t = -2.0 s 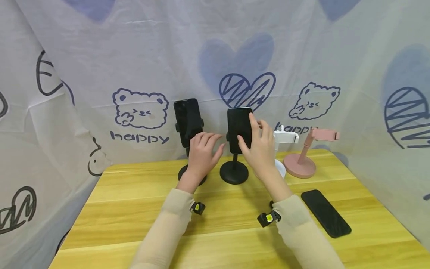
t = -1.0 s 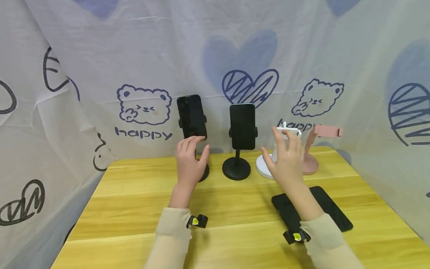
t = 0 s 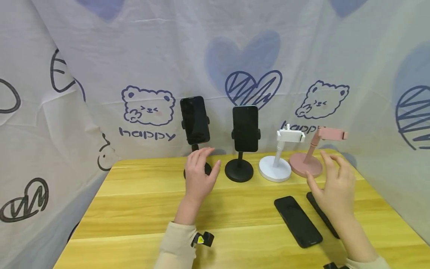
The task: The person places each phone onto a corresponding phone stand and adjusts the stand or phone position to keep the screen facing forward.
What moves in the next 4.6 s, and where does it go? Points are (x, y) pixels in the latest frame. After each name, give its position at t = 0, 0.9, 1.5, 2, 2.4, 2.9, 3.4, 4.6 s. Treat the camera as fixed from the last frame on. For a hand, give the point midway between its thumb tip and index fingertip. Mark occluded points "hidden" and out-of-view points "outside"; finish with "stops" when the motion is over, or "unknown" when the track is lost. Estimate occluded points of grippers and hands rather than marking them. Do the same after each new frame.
black smartphone: (298, 221) (298, 221) (298, 221) (299, 220) (301, 220) (305, 222) (308, 222) (308, 215)
left hand: (216, 155) (239, 173) (255, 189) (256, 191) (263, 190) (268, 175) (267, 164) (273, 143)
right hand: (307, 161) (289, 182) (280, 194) (274, 199) (275, 202) (276, 201) (278, 200) (283, 198)

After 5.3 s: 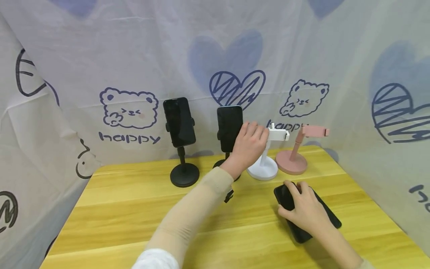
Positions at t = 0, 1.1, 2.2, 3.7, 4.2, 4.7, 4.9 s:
black smartphone: (292, 213) (290, 172) (281, 139) (277, 135) (279, 137) (281, 140) (282, 141)
right hand: (277, 191) (282, 155) (279, 126) (274, 120) (277, 122) (277, 125) (278, 125)

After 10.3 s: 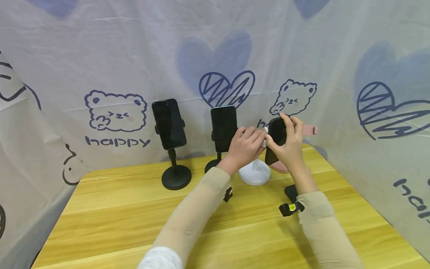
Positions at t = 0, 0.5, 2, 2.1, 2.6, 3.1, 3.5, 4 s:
left hand: (261, 136) (261, 136) (252, 134) (251, 136) (250, 145) (246, 154) (242, 160) (255, 176)
right hand: (270, 127) (271, 126) (270, 121) (270, 121) (275, 130) (283, 142) (295, 150) (306, 161)

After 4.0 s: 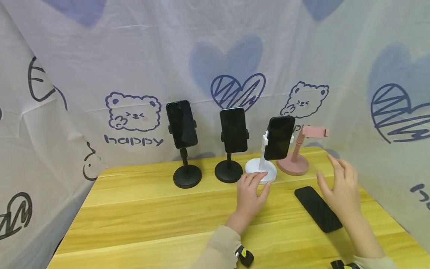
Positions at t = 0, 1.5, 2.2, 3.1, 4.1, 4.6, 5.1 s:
black smartphone: (318, 209) (316, 208) (323, 206) (341, 190) (365, 182) stops
pink phone stand: (296, 152) (296, 152) (296, 152) (296, 152) (302, 155) stops
left hand: (265, 177) (287, 182) (304, 167) (309, 141) (304, 127) (303, 131) (303, 134)
right hand: (316, 163) (304, 195) (311, 190) (335, 174) (360, 171) stops

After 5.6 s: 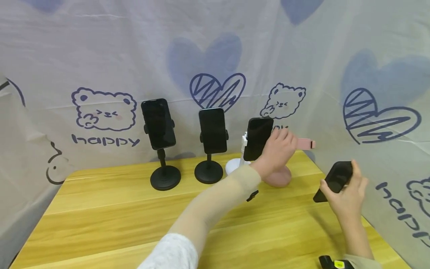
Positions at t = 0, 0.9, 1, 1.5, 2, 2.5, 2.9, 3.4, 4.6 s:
black smartphone: (334, 181) (325, 158) (322, 154) (310, 144) (306, 141) (304, 139) (302, 138) (306, 139) (307, 140)
right hand: (330, 171) (321, 149) (318, 145) (306, 133) (300, 129) (298, 127) (295, 127) (296, 128) (297, 130)

